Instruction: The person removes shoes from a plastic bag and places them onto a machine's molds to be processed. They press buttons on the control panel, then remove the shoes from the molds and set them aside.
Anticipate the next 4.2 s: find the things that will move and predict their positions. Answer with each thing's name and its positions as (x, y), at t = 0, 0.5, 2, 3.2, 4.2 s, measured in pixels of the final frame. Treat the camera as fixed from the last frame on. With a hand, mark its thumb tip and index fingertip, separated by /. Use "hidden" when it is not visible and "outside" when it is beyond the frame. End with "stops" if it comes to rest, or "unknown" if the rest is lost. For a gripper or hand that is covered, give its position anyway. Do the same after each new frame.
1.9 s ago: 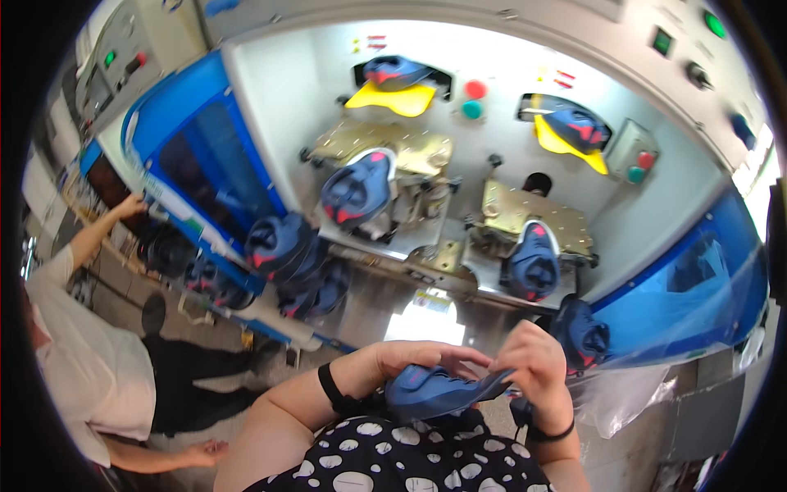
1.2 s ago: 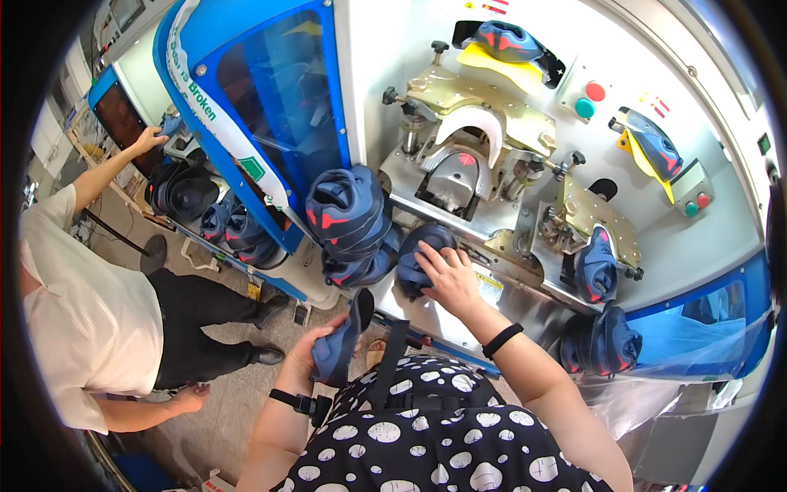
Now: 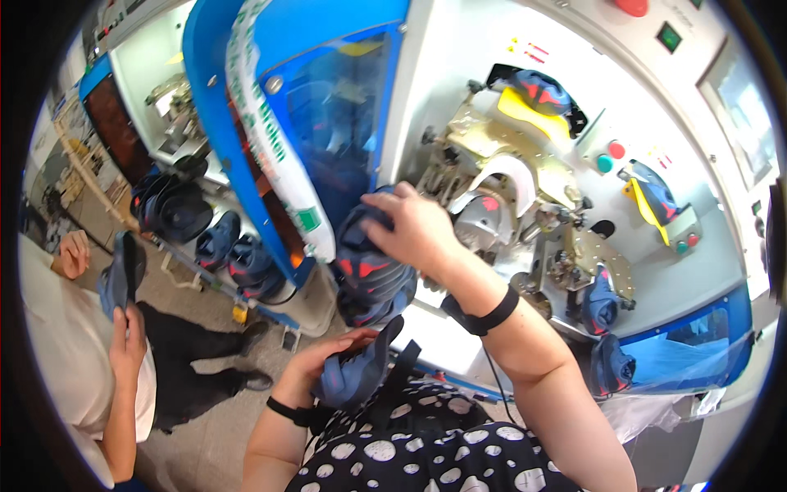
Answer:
navy shoe upper with red heel: (358, 369) (426, 341) (455, 303) (449, 312) (464, 301)
navy shoe upper with red heel: (541, 92) (533, 88) (481, 224) (473, 224) (478, 231)
left hand: (352, 345)/(375, 331) (425, 287)/(446, 307) (451, 248)/(467, 259) (438, 256)/(460, 263) (441, 246)/(462, 258)
right hand: (370, 228)/(371, 203) (518, 97)/(535, 82) (465, 268)/(471, 260) (456, 248)/(472, 221) (464, 360)/(461, 347)

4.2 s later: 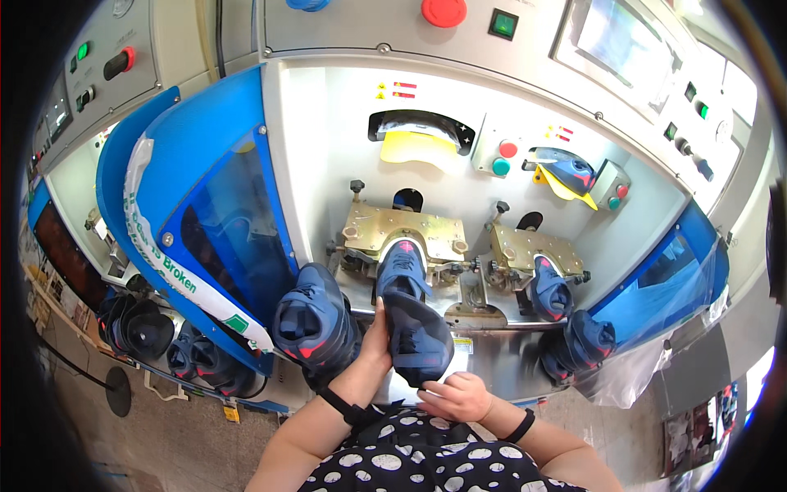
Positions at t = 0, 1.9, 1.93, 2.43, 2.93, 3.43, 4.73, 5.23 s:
navy shoe upper with red heel: (418, 338) (413, 135) (441, 135) (432, 135) stops
navy shoe upper with red heel: (550, 290) (550, 290) (550, 290) (550, 290) (550, 290) (550, 290) (529, 309) (425, 296)
left hand: (376, 298)/(402, 302) (383, 304)/(400, 320) (394, 303)/(410, 321) (392, 295)/(412, 311) (362, 308)/(382, 321) (419, 339)/(423, 357) (496, 305)/(506, 312) (433, 351)/(375, 319)
right hand: (434, 391)/(424, 381) (421, 135)/(435, 136) (438, 134)/(450, 135) (492, 192)/(502, 164) (480, 289)/(480, 269) (519, 388)/(519, 393) (557, 310)/(540, 318) (496, 335)/(482, 321)

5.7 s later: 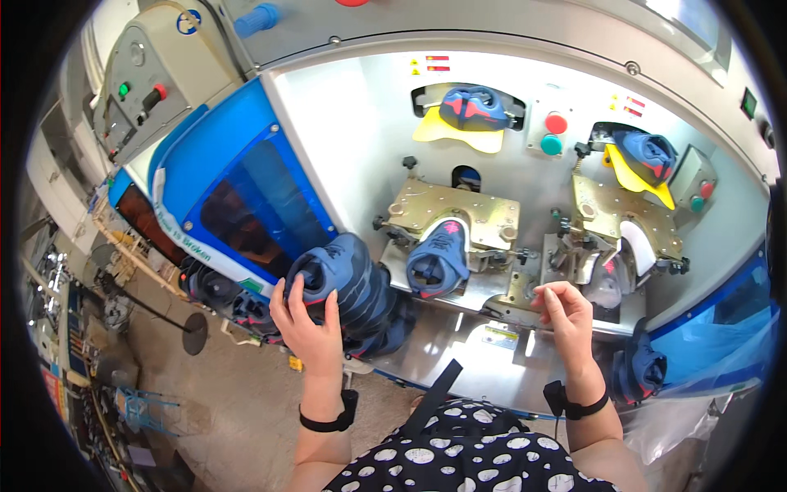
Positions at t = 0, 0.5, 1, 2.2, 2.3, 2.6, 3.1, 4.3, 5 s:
navy shoe upper with red heel: (647, 155) (647, 155) (636, 150) (602, 290) (602, 289) (603, 289) (605, 289) (604, 290) (601, 297)
left hand: (335, 295)/(298, 277) (333, 308)/(279, 291) (356, 343)/(330, 325) (585, 311)/(591, 322) (585, 312)/(591, 323) (586, 309)/(591, 321) (585, 308)/(589, 320) (577, 316)/(575, 333) (568, 300)/(564, 317)
right hand: (547, 292)/(538, 292) (705, 182)/(714, 173) (650, 159)/(658, 153) (592, 328)/(606, 325) (592, 328)/(606, 326) (593, 327)/(608, 324) (594, 330)/(606, 325) (587, 305)/(596, 282) (647, 393)/(646, 390)

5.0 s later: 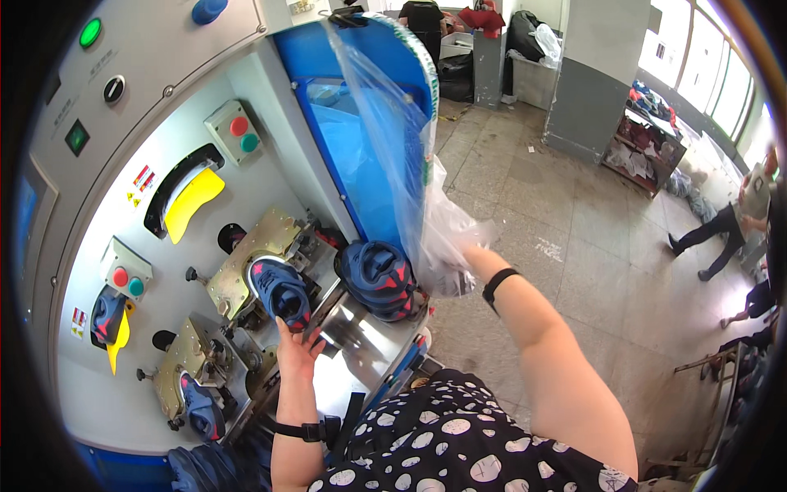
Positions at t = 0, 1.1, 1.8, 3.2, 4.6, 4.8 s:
navy shoe upper with red heel: (200, 408) (200, 408) (200, 408) (200, 408) (234, 405) (263, 406)
navy shoe upper with red heel: hidden (502, 197) (274, 339) (182, 191) stops
left hand: (278, 315)/(303, 316) (273, 319)/(294, 316) (239, 347)/(273, 326) (248, 466)/(260, 452) (276, 446)/(257, 412) (245, 440)/(248, 402)
right hand: (448, 243)/(448, 240) (538, 231)/(535, 213) (329, 404)/(306, 376) (261, 176)/(253, 161) (299, 446)/(276, 434) (329, 422)/(311, 418)

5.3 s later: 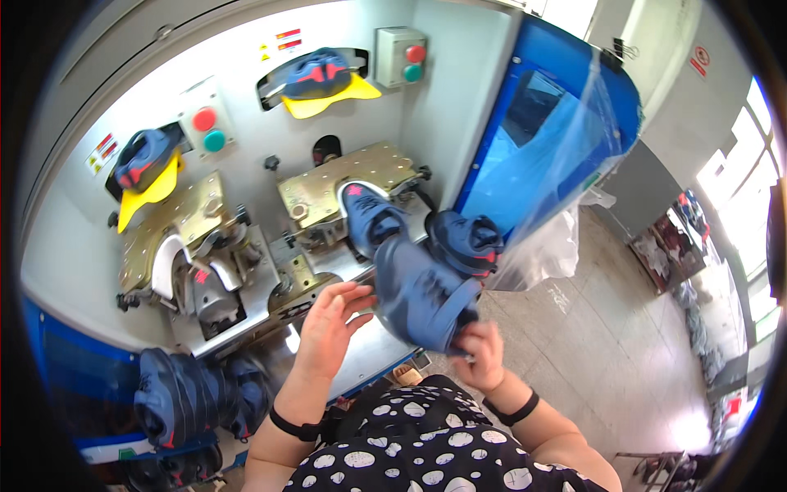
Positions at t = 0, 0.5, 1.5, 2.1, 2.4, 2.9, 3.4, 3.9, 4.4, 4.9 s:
navy shoe upper with red heel: (145, 159) (145, 159) (145, 159) (145, 159) (145, 159) (145, 159) (145, 159) (170, 266) (210, 303) (210, 300)
navy shoe upper with red heel: (424, 295) (468, 236) (470, 228) (459, 232) (454, 228) (465, 230) stops
left hand: (337, 300)/(352, 287) (326, 299)/(342, 299) (351, 308)/(360, 310) (315, 316)/(328, 317) (307, 327)/(319, 329) (281, 339)/(295, 340) (258, 345)/(269, 348) (229, 378)/(244, 366) (215, 338)/(227, 328) (212, 334)/(225, 325)
right hand: (451, 349)/(459, 337) (495, 237)/(509, 235) (467, 258)/(465, 231) (470, 252)/(468, 228) (464, 247)/(461, 209) (451, 250)/(456, 191) (159, 219)/(141, 208) (200, 322)/(194, 306) (217, 341)/(224, 328) (215, 340)/(223, 327)

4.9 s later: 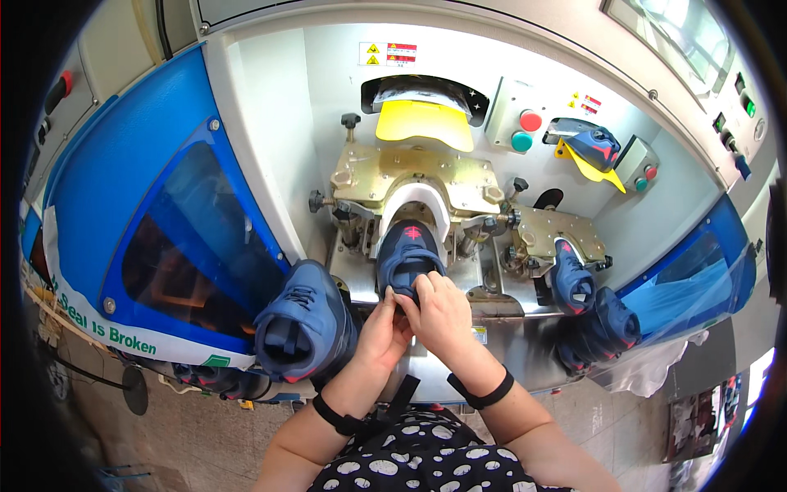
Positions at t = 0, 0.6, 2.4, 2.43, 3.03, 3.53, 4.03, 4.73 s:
navy shoe upper with red heel: hidden hidden hidden hidden hidden (690, 419) (580, 395) (453, 350)
left hand: (386, 289)/(403, 289) (386, 301)/(400, 301) (504, 317)/(501, 328) (501, 314)/(497, 325) (553, 340)/(548, 346) (568, 357)/(565, 360) (584, 368)/(579, 366) (431, 345)/(438, 345)
right hand: (401, 299)/(420, 292) (388, 301)/(405, 255) (623, 357)/(620, 354) (617, 360)/(614, 357) (615, 358)/(617, 356) (677, 447)/(678, 451) (590, 416)/(595, 417) (586, 315)/(613, 295)

